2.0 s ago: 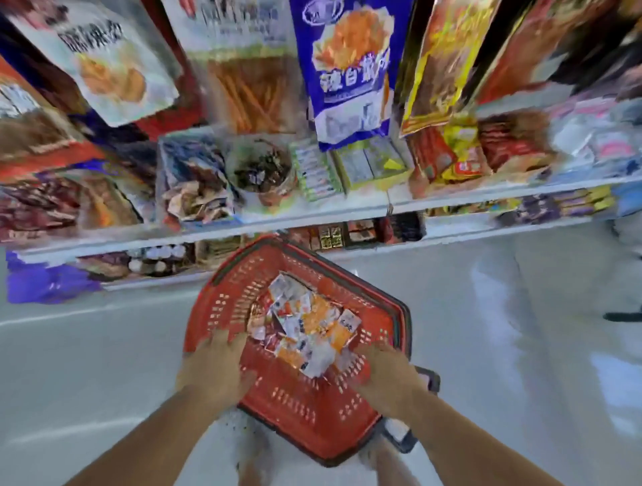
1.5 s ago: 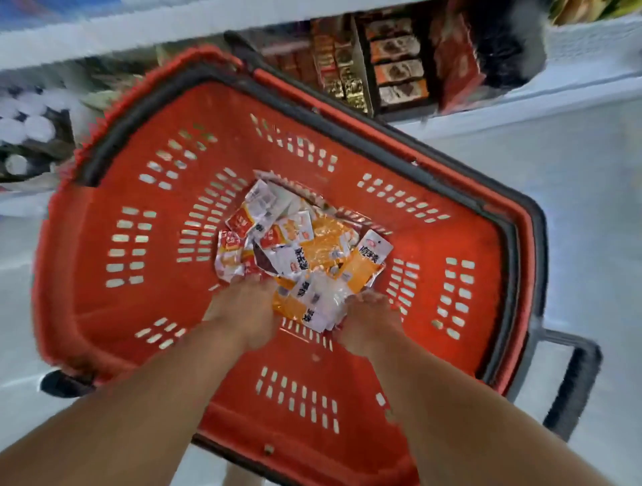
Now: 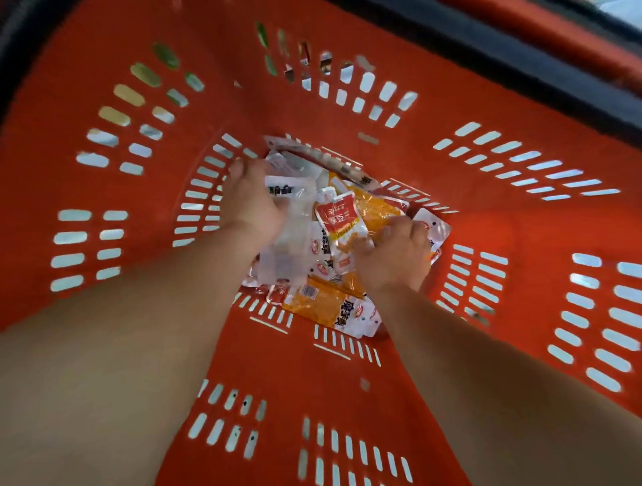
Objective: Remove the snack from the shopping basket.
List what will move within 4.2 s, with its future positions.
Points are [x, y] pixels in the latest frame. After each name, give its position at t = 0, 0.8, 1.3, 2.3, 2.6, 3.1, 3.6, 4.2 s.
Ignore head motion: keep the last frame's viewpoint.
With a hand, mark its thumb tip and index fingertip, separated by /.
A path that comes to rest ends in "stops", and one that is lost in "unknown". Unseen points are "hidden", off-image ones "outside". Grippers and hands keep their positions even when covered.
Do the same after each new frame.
red and white tofu snack packet: [342, 222] [342, 243] [352, 244] [382, 270] [473, 307] hidden hidden hidden
translucent pale green snack pouch: [287, 230] [306, 261] [309, 268] [325, 273] [365, 315] hidden hidden hidden
bunch of orange and white snack packets: [306, 195] [304, 201] [306, 208] [314, 230] [331, 246] hidden hidden hidden
left hand: [282, 196]/[267, 167] [316, 236]/[284, 200] [322, 239]/[294, 207] [337, 252]/[332, 234] [372, 282]/[371, 235] unknown
right hand: [360, 234]/[391, 218] [338, 245]/[357, 229] [342, 220]/[353, 209] [356, 244]/[372, 226] [416, 257]/[434, 223] unknown

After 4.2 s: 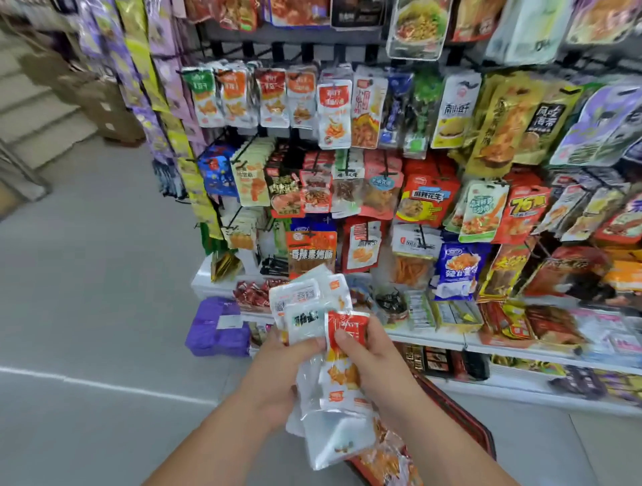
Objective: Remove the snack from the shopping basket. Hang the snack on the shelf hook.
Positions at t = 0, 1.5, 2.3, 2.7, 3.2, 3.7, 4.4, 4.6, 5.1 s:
red and white tofu snack packet: [344, 363] [256, 117] [259, 116] [260, 116] [271, 105] stops
translucent pale green snack pouch: [313, 383] [204, 171] [215, 164] [224, 168] [221, 164] [217, 168] [222, 176] [211, 180] [237, 194]
red and white tofu snack packet: hidden hidden hidden hidden hidden hidden [190, 143] [178, 157] [203, 213]
bunch of orange and white snack packets: [299, 326] [195, 148] [204, 145] [210, 149] [210, 145] [206, 149] [199, 170] [181, 191] [200, 247]
left hand: [333, 350]/[328, 322] [198, 145]/[203, 145] [209, 136]/[215, 136] [216, 140]/[216, 137] [215, 137]/[216, 135] [211, 141]/[212, 139] [203, 140]/[210, 144] [187, 144]/[198, 149] [212, 204]/[213, 200]
right hand: [335, 331]/[339, 320] [251, 74]/[266, 80] [259, 86]/[256, 86] [258, 81]/[258, 83] [276, 96]/[275, 104] [270, 114]/[288, 122] [216, 158]/[226, 143] [210, 159]/[218, 149] [245, 186]/[244, 186]

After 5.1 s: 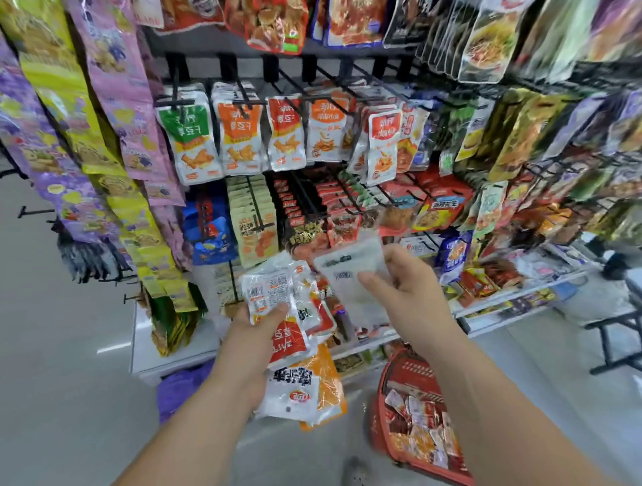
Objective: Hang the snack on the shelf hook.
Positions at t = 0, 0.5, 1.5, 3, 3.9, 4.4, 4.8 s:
translucent pale green snack pouch: [356, 285] [442, 317] [557, 169] [571, 13] [552, 10] [562, 8] [561, 16]
red and white tofu snack packet: [276, 316] [408, 297] [547, 152] [539, 72] [548, 76] [541, 92] [569, 123]
bunch of orange and white snack packets: [301, 366] [431, 380] [569, 219] [555, 113] [564, 113] [557, 131] [584, 167]
left hand: [287, 299]/[277, 293] [447, 294]/[401, 285] [565, 152]/[558, 136] [553, 58]/[549, 40] [570, 60]/[554, 44] [556, 77]/[550, 60] [585, 106]/[578, 87]
right hand: [361, 271]/[366, 273] [457, 340]/[456, 329] [595, 144]/[594, 128] outside [545, 4]/outside [551, 31]/outside [627, 80]/[617, 52]

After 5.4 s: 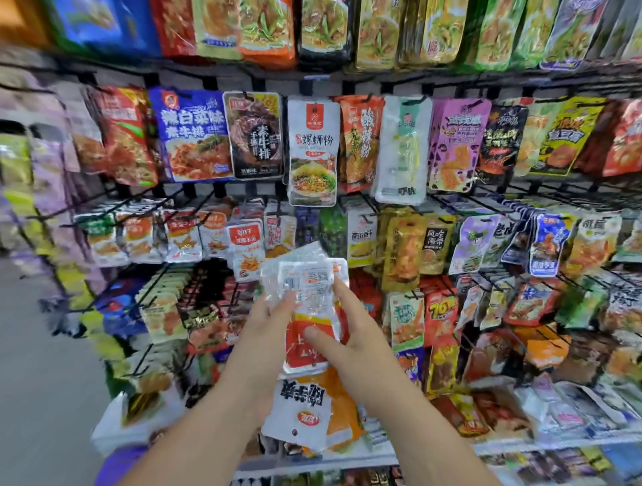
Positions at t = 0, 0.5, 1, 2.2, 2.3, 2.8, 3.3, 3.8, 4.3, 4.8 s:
red and white tofu snack packet: [309, 316] [167, 324] [116, 311] [164, 265] [163, 258] [166, 257] [182, 236] stops
translucent pale green snack pouch: [286, 263] [125, 298] [75, 304] [100, 267] [100, 267] [100, 264] [93, 263] [96, 261] [132, 269] [155, 278]
red and white tofu snack packet: hidden hidden hidden [133, 273] [133, 273] [131, 272] [128, 271] [129, 268] [133, 291] [138, 315]
bunch of orange and white snack packets: [306, 386] [138, 387] [64, 367] [97, 314] [96, 313] [94, 310] [91, 310] [92, 306] [108, 313] [111, 312]
left hand: [298, 271]/[285, 266] [146, 313]/[150, 294] [78, 308]/[80, 294] [101, 270]/[100, 257] [100, 271]/[99, 258] [100, 268]/[99, 257] [92, 269]/[93, 256] [94, 267]/[96, 256] [132, 277]/[131, 260] [128, 283]/[130, 269]
right hand: [305, 327]/[332, 273] [165, 328]/[183, 283] [115, 311]/[129, 291] [163, 247]/[160, 245] [162, 238]/[158, 234] [162, 233]/[166, 247] [189, 232]/[180, 240] [171, 245]/[180, 242] [121, 264]/[144, 256] [155, 267]/[172, 258]

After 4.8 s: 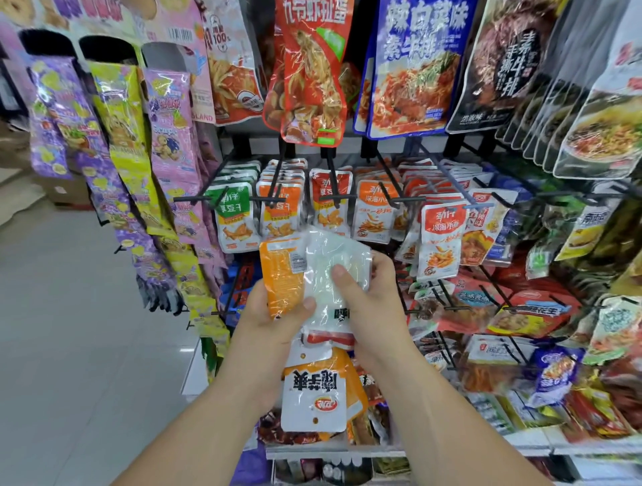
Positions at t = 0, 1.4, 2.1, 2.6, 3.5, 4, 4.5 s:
translucent pale green snack pouch: [334, 284] [577, 430] outside outside outside outside outside
red and white tofu snack packet: [323, 338] [491, 400] outside outside outside outside outside
bunch of orange and white snack packets: [301, 341] [468, 434] outside outside [620, 332] outside outside
left hand: [318, 298]/[307, 273] [493, 420]/[484, 367] outside outside [637, 305]/[630, 279] outside outside
right hand: [335, 269]/[351, 254] [547, 400]/[595, 366] outside outside outside outside outside

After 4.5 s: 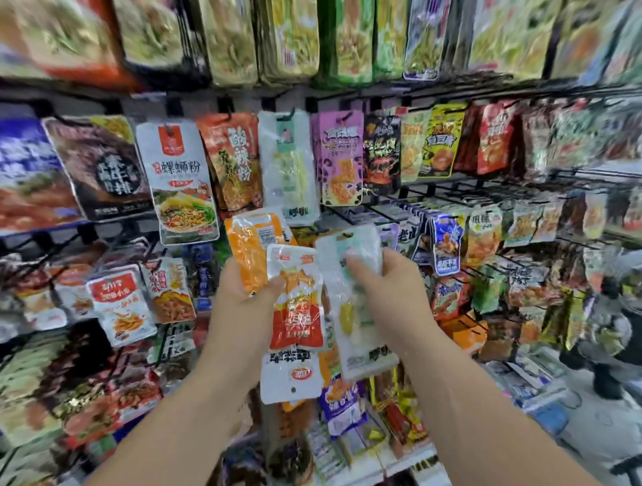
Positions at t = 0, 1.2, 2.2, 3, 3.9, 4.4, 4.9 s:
translucent pale green snack pouch: [356, 301] [287, 163] [286, 171] [284, 165] [286, 177] stops
red and white tofu snack packet: [296, 298] [222, 208] [218, 219] [219, 226] [236, 322] outside outside
bunch of orange and white snack packets: [271, 301] [199, 207] [192, 219] [194, 226] [190, 351] outside outside
left hand: [280, 260]/[255, 238] [199, 183]/[185, 154] [197, 194]/[186, 167] [199, 202]/[191, 176] [202, 316]/[187, 285] outside outside
right hand: [349, 252]/[347, 262] [295, 108]/[312, 137] [290, 144]/[322, 132] [271, 174]/[287, 133] [223, 313]/[248, 296] outside outside

